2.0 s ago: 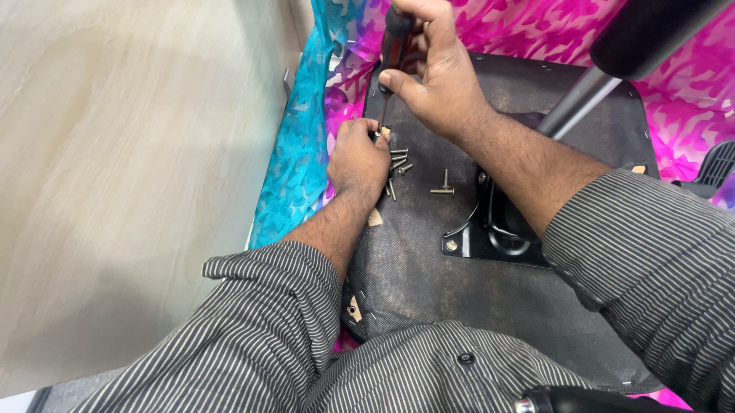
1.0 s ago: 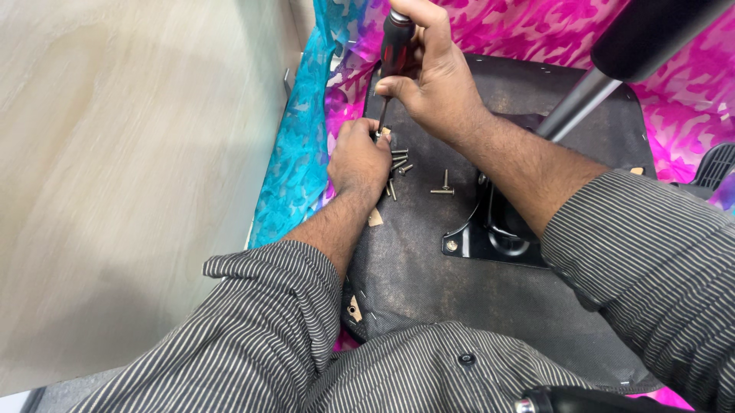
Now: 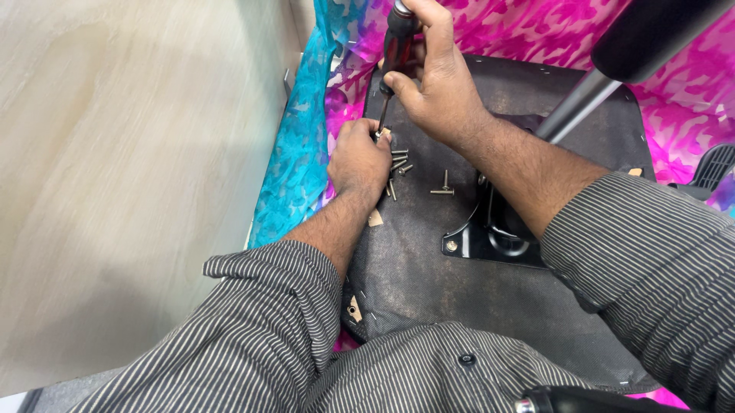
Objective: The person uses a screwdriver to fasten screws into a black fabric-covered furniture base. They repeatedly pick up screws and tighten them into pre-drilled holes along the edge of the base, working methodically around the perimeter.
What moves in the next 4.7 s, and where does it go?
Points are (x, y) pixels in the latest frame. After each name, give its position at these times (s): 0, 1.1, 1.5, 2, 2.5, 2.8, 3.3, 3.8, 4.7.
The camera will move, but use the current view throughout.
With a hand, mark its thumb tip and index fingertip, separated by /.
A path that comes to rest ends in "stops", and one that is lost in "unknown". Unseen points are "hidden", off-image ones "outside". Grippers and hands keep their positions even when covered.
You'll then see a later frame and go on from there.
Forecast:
right hand: (390, 77)/(411, 10) (383, 82)/(395, 14) (384, 88)/(392, 24) (388, 86)/(397, 15) (392, 82)/(412, 16) (390, 80)/(405, 13) (390, 78)/(410, 12) (385, 85)/(402, 5) (385, 86)/(401, 12)

